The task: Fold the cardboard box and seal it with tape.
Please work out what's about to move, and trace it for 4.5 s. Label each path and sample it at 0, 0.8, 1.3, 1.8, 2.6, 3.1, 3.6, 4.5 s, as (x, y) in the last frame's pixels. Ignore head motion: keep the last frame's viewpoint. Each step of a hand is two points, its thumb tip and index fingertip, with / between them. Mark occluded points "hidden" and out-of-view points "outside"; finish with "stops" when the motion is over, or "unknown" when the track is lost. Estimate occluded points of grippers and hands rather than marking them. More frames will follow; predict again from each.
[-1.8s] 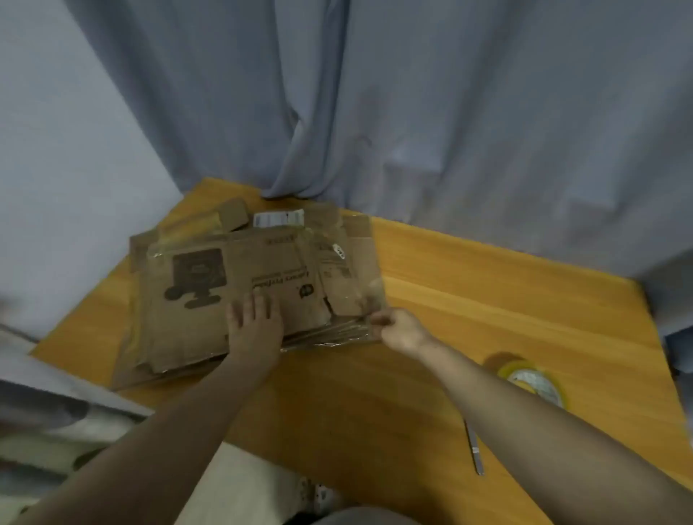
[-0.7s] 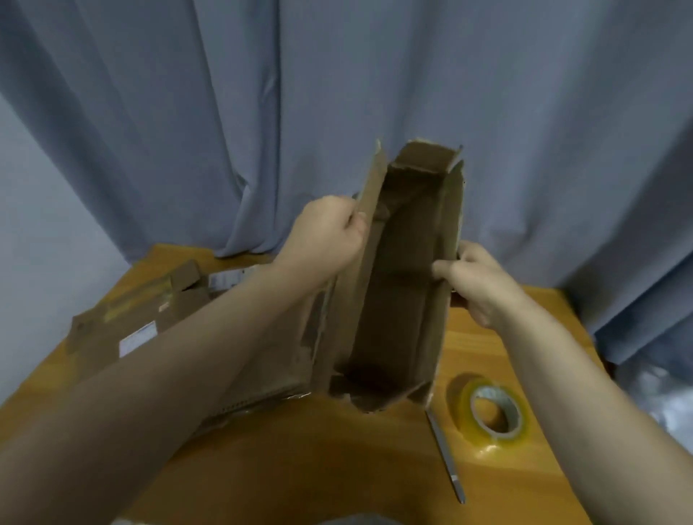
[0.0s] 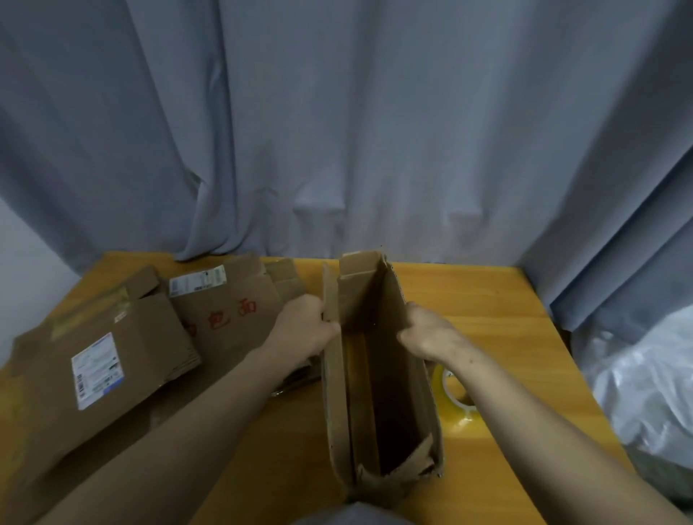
brown cardboard box with black print: (377, 373) (384, 371) (387, 375) (387, 354) (372, 375) (373, 374) (372, 375) (385, 350)
left hand: (334, 322)/(330, 329) (338, 304)/(359, 248) (352, 301)/(371, 293) (397, 489)/(377, 415) (395, 406)/(349, 315) (369, 372)/(368, 331) (366, 380)/(369, 340) (323, 319)/(322, 307)
right hand: (406, 329)/(402, 302) (401, 320)/(391, 279) (405, 319)/(394, 280) (393, 334)/(394, 276) (384, 336)/(396, 301) (382, 352)/(376, 321) (378, 374)/(373, 337) (384, 372)/(423, 301)

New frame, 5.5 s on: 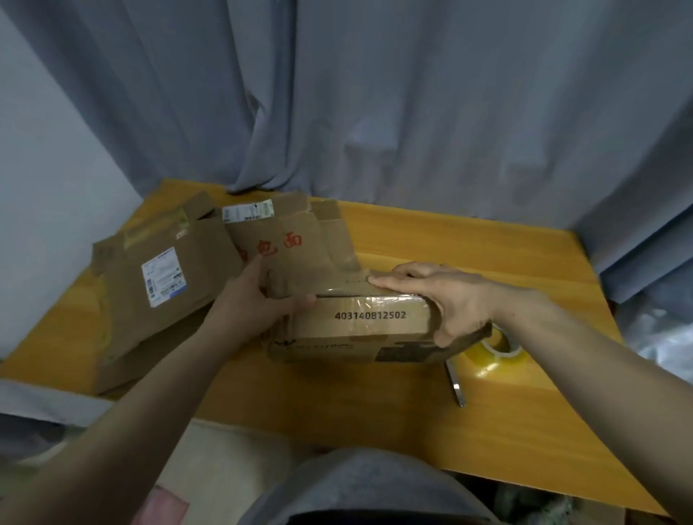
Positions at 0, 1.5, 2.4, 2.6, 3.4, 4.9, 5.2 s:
brown cardboard box with black print: (368, 319) (386, 301) (385, 296) (386, 294) (386, 299) (384, 315) (384, 315)
roll of yellowish clear packing tape: (500, 342) (500, 342) (500, 342) (503, 331) (537, 278) (410, 259) (408, 260)
left hand: (318, 293)/(273, 253) (388, 288)/(380, 258) (409, 278)/(400, 248) (408, 280)/(398, 250) (407, 279)/(397, 250) (410, 227)/(391, 250) (375, 223)/(377, 234)
right hand: (436, 345)/(367, 276) (411, 271)/(412, 245) (469, 255)/(466, 243) (522, 320)/(513, 301) (540, 261)/(543, 263) (425, 210)/(428, 261) (414, 211)/(414, 260)

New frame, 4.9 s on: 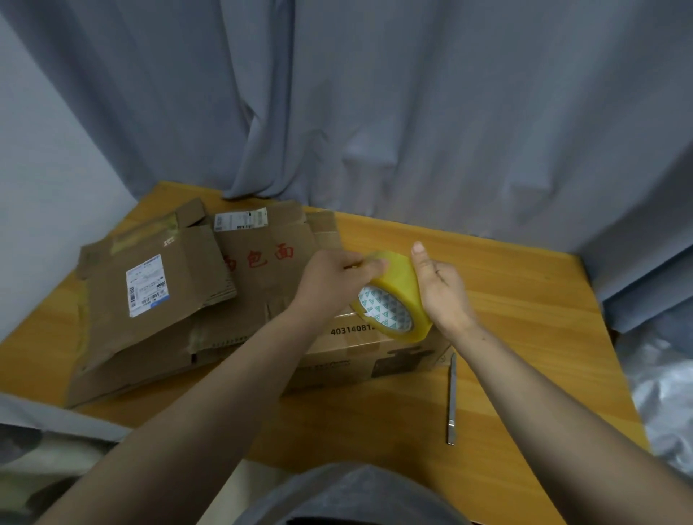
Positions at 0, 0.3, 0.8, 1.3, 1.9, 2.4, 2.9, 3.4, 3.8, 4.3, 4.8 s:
brown cardboard box with black print: (363, 344) (363, 344) (363, 344) (363, 344) (363, 344) (363, 344) (363, 344) (363, 344) (363, 344) (376, 342) (385, 343)
roll of yellowish clear packing tape: (390, 298) (389, 299) (348, 289) (330, 295) (390, 315) (374, 327) (347, 316) (302, 317) (307, 308) (288, 312) (404, 307)
left hand: (395, 257)/(375, 279) (361, 248)/(363, 259) (280, 225)/(285, 245) (284, 290)/(290, 299) (282, 288)/(285, 295) (265, 296)/(278, 307) (241, 322)/(254, 326) (223, 336)/(239, 338) (257, 335)/(265, 341) (273, 322)/(286, 318) (277, 317)/(271, 309)
right hand: (413, 239)/(415, 291) (401, 240)/(401, 289) (359, 250)/(361, 277) (335, 243)/(345, 275) (350, 256)/(374, 269) (325, 283)/(362, 282) (349, 284)/(358, 289) (285, 276)/(314, 295) (287, 266)/(315, 291) (287, 264)/(313, 289) (355, 267)/(395, 276)

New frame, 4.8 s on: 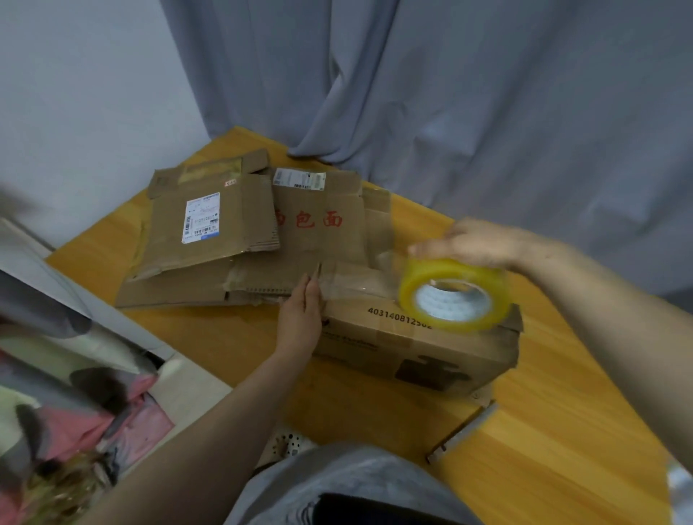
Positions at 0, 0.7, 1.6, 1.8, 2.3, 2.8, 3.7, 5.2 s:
roll of yellowish clear packing tape: (454, 294) (474, 317) (581, 344) (569, 352) (578, 350) (593, 380) (542, 390) (538, 376)
left hand: (312, 279)/(307, 270) (391, 287)/(369, 255) (424, 285)/(404, 255) (434, 290)/(406, 257) (478, 297)/(460, 268) (478, 301)/(461, 270) (533, 339)/(496, 305) (343, 270)/(320, 284)
right hand: (403, 249)/(442, 269) (412, 272)/(443, 276) (503, 301)/(549, 306) (501, 311)/(541, 307) (523, 299)/(580, 318) (542, 327)/(599, 355) (549, 332)/(563, 365) (475, 309)/(504, 342)

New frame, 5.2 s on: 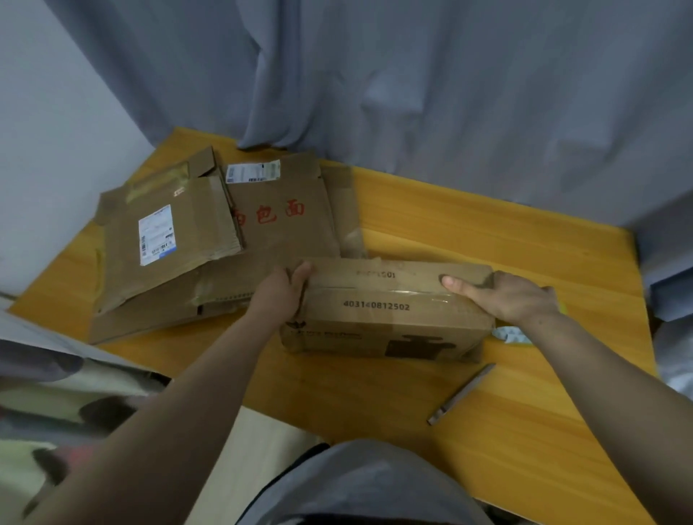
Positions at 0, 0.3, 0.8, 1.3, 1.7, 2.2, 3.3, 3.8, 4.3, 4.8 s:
brown cardboard box with black print: (388, 308) (387, 309) (463, 272) (526, 266) (511, 271) (554, 254) (539, 242) (532, 238) (528, 238) (529, 250)
roll of yellowish clear packing tape: (520, 327) (524, 328) (636, 322) (652, 389) (607, 397) (566, 379) (544, 359) (544, 359) (456, 348) (447, 380)
slim metal utility knife: (461, 394) (461, 394) (461, 394) (461, 394) (461, 394) (461, 394) (508, 421) (654, 348) (545, 287) (543, 295)
left hand: (306, 261)/(288, 279) (319, 266)/(302, 281) (399, 210)/(381, 227) (486, 194)/(464, 178) (550, 264)/(533, 232) (612, 302)/(572, 231) (579, 311)/(566, 227) (529, 308)/(544, 230) (501, 309)/(449, 263) (505, 334)/(482, 339)
right hand: (444, 276)/(482, 300) (447, 278)/(483, 300) (544, 234)/(590, 261) (613, 277)/(649, 316) (607, 285)/(614, 321) (584, 352)/(594, 321) (512, 428)/(506, 422) (605, 352)/(599, 347) (522, 310)/(513, 276) (505, 308)/(520, 264)

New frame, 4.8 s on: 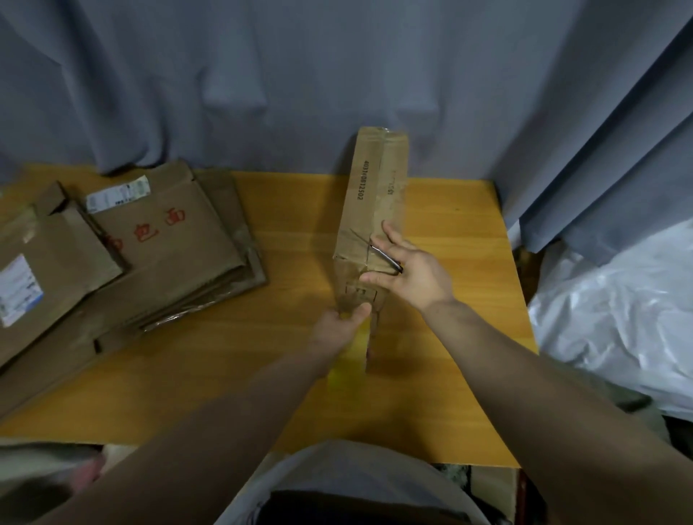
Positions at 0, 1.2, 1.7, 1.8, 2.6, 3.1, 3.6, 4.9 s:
roll of yellowish clear packing tape: (350, 357) (358, 331) (356, 331) (355, 330) (352, 337) (336, 350) (335, 347) (306, 339)
slim metal utility knife: (383, 255) (393, 268) (392, 280) (394, 292) (428, 340) stops
left hand: (371, 300)/(358, 310) (358, 287)/(359, 290) (354, 284)/(357, 286) (355, 284)/(358, 286) (362, 285)/(359, 288) (341, 297)/(341, 298) (348, 301)/(342, 301) (312, 324)/(304, 304)
right hand: (362, 276)/(372, 232) (399, 264)/(396, 262) (418, 280)/(401, 279) (423, 293)/(410, 299) (358, 276)/(363, 217) (354, 278)/(366, 227) (362, 281)/(364, 213) (310, 304)/(311, 308)

